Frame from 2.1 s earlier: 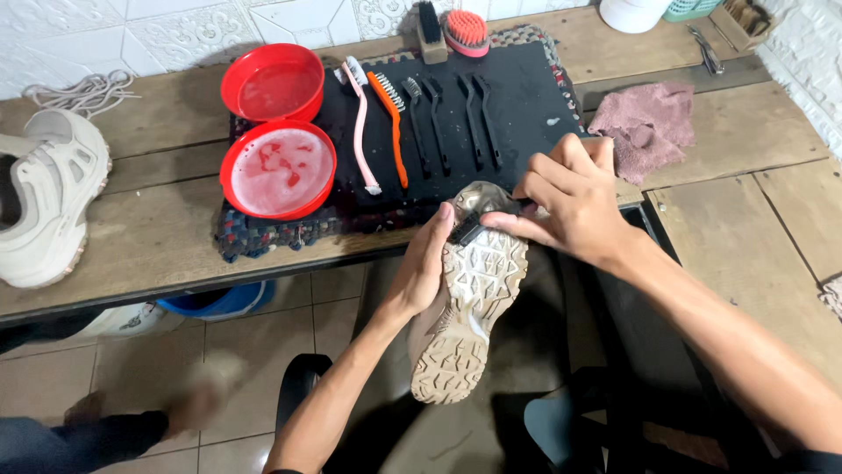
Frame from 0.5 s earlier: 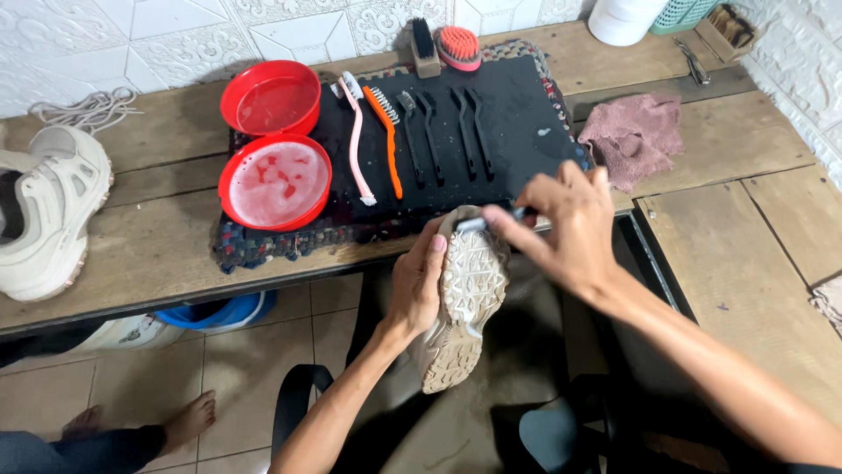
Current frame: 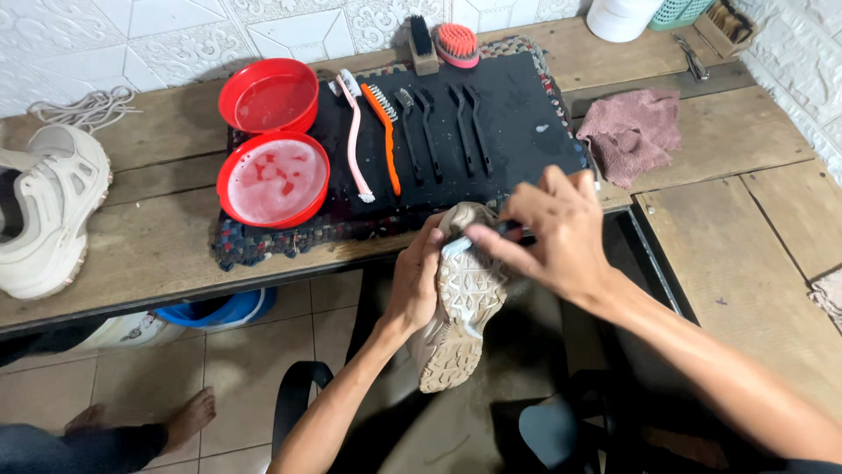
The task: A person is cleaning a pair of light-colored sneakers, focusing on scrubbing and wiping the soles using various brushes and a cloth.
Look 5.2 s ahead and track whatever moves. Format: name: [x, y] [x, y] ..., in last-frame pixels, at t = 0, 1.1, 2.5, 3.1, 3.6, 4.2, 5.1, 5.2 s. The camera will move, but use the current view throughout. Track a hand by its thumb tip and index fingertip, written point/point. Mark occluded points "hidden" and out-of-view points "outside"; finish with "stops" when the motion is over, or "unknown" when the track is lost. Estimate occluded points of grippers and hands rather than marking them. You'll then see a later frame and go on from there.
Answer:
beige sneaker with tan sole: [460, 298] [458, 302] [452, 278] [436, 264] [427, 264] [424, 268] [436, 286] [436, 286]
black long-handled brush: [500, 230] [499, 237] [503, 245] [505, 227] [511, 214] [496, 243] [516, 218] [516, 218]
left hand: [435, 233]/[465, 214] [438, 227]/[468, 214] [404, 196]/[430, 181] [374, 195]/[371, 171] [355, 201]/[361, 174] [359, 198]/[378, 165] [401, 209]/[430, 197] [401, 205]/[433, 192]
right hand: [472, 236]/[509, 231] [469, 242]/[507, 230] [481, 257]/[518, 236] [482, 236]/[522, 219] [491, 216]/[525, 207] [484, 248]/[516, 233] [495, 228]/[530, 210] [500, 223]/[537, 208]

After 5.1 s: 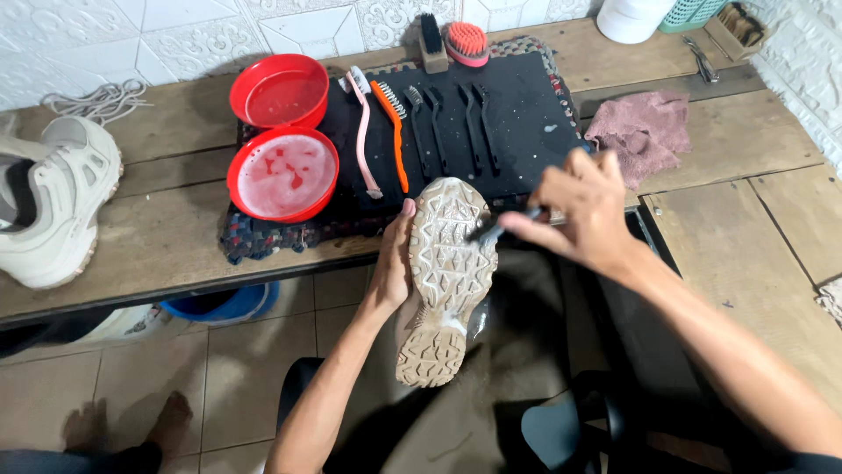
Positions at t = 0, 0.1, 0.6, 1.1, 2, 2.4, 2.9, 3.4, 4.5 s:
beige sneaker with tan sole: [445, 280] [444, 280] [446, 285] [451, 290] [451, 275] [462, 292] [466, 298] [464, 299] [464, 287]
black long-handled brush: [526, 215] [526, 214] [530, 215] [525, 215] [493, 281] [519, 220] [509, 240] [500, 255] [528, 198]
left hand: [411, 204]/[439, 192] [411, 200]/[443, 188] [419, 209]/[453, 199] [426, 220]/[456, 219] [431, 192]/[460, 184] [455, 208]/[481, 204] [458, 215]/[481, 209] [455, 220]/[476, 216] [449, 232]/[465, 221]
right hand: [505, 223]/[540, 207] [510, 219]/[547, 205] [514, 219]/[548, 207] [508, 219]/[543, 210] [464, 291]/[507, 273] [504, 229]/[546, 213] [491, 251]/[528, 235] [480, 265]/[516, 251] [504, 196]/[539, 205]

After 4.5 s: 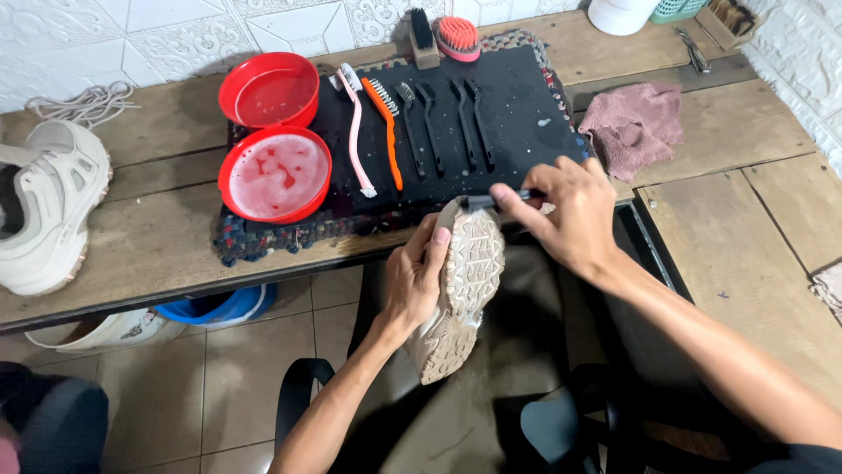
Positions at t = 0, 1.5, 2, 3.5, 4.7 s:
beige sneaker with tan sole: [459, 287] [457, 305] [455, 285] [447, 300] [454, 289]
black long-handled brush: [521, 196] [486, 253] [493, 249] [492, 275] [487, 263]
left hand: [443, 232]/[458, 221] [445, 234]/[464, 226] [409, 218]/[428, 204] [458, 218]/[468, 193] [441, 212]/[455, 189]
right hand: [496, 195]/[532, 203] [461, 262]/[500, 251] [468, 257]/[501, 248] [468, 284]/[506, 261] [462, 274]/[506, 257]

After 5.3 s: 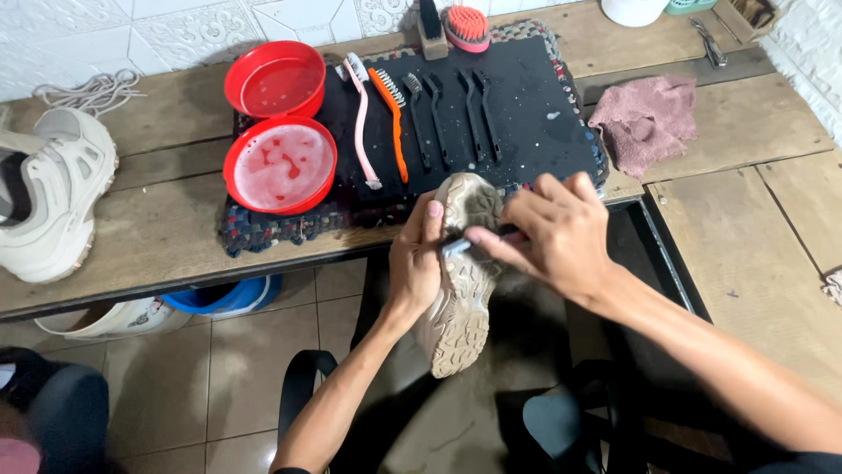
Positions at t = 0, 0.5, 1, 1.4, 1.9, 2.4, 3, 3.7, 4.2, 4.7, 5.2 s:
beige sneaker with tan sole: [462, 276] [466, 280] [469, 282] [471, 288] [463, 294] [460, 285] [444, 257] [439, 250] [443, 266] [435, 274] [431, 273]
black long-handled brush: [500, 233] [497, 231] [506, 220] [529, 200] [537, 199] [512, 242] [530, 207] [498, 252] [507, 236] [546, 144] [541, 99]
pink cloth: [645, 121] [645, 121] [645, 121] [645, 121] [645, 121] [645, 121] [645, 121] [645, 121] [645, 121] [645, 121] [634, 101]
left hand: [436, 202]/[457, 190] [444, 215]/[465, 205] [446, 219]/[469, 204] [444, 211]/[474, 203] [459, 208]/[480, 195] [452, 199]/[471, 182] [393, 178]/[418, 158] [372, 189]/[377, 155] [392, 193]/[419, 171] [385, 208]/[412, 194] [371, 217]/[373, 195]
right hand: [477, 231]/[517, 232] [472, 228]/[509, 233] [484, 220]/[519, 222] [504, 199]/[538, 202] [502, 207]/[543, 194] [486, 255]/[531, 234] [504, 210]/[546, 196] [478, 254]/[514, 241] [488, 245]/[523, 230] [534, 152]/[563, 142] [593, 108]/[641, 70]

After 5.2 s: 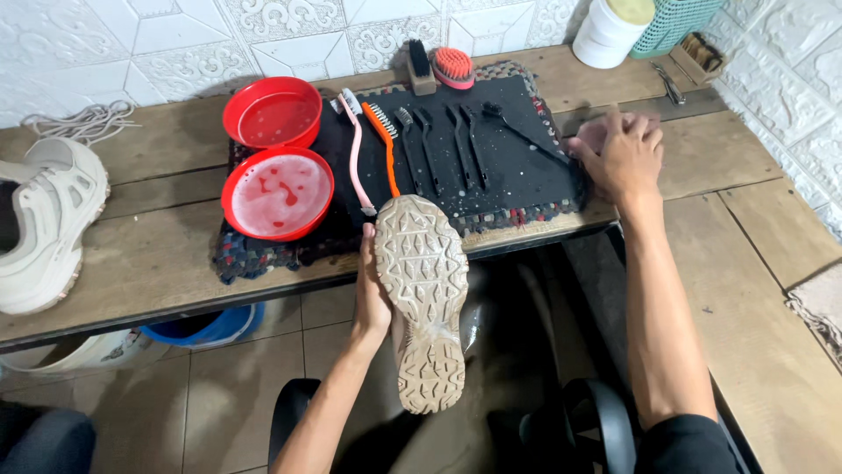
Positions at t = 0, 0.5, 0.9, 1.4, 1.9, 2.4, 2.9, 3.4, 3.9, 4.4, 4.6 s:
beige sneaker with tan sole: [424, 300] [449, 288] [427, 292] [423, 288] [433, 309] [424, 302] [413, 305] [397, 295] [390, 282] [416, 316] [417, 321]
pink cloth: [608, 140] [531, 181] [531, 252] [475, 318] [451, 245] [442, 232] [409, 235] [505, 328] [449, 361] [432, 251] [449, 240]
left hand: [366, 246]/[367, 225] [402, 212]/[428, 195] [386, 222]/[415, 213] [375, 221]/[383, 251] [399, 239]/[433, 245] [396, 232]/[429, 232] [377, 230]/[394, 213] [339, 225]/[372, 200] [328, 233]/[362, 230] [408, 299]/[410, 264] [396, 295]/[405, 260]
right hand: [571, 145]/[612, 112] [503, 166]/[504, 151] [519, 237]/[511, 218] [478, 323]/[459, 325] [418, 277]/[420, 193] [416, 253]/[443, 152] [397, 248]/[386, 198] [506, 259]/[533, 295] [467, 322]/[468, 332] [421, 224]/[425, 238] [429, 210]/[446, 237]

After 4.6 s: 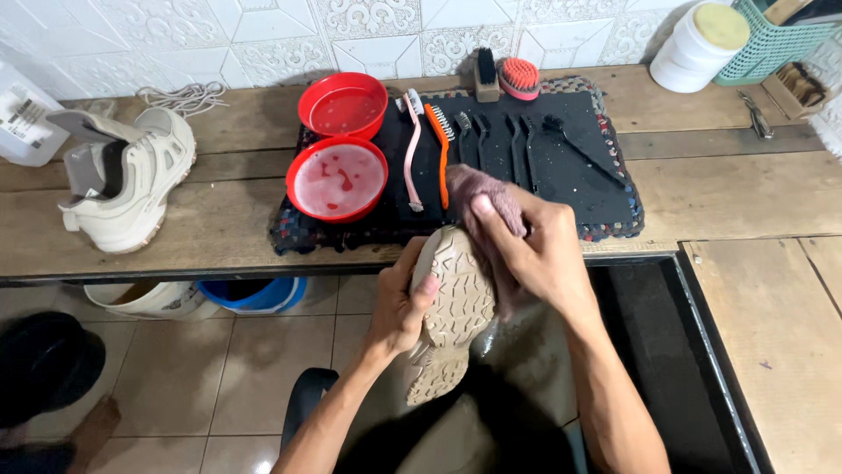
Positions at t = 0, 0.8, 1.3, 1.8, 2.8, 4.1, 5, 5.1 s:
beige sneaker with tan sole: [449, 311] [429, 311] [441, 310] [434, 324] [424, 293] [428, 257] stops
pink cloth: [491, 226] [454, 281] [499, 248] [453, 257] [551, 244] [552, 302] [678, 169] [710, 179]
left hand: [432, 281]/[446, 251] [408, 263]/[424, 243] [429, 277]/[445, 240] [435, 281]/[452, 250] [402, 260]/[415, 231] [391, 210]/[407, 176] [371, 206]/[389, 168] [375, 204]/[393, 169]
right hand: [476, 203]/[489, 232] [481, 312]/[461, 304] [507, 266]/[502, 218] [462, 281]/[419, 272] [565, 200]/[553, 204] [540, 242]/[532, 240] [649, 161]/[673, 131] [604, 166]/[619, 140]

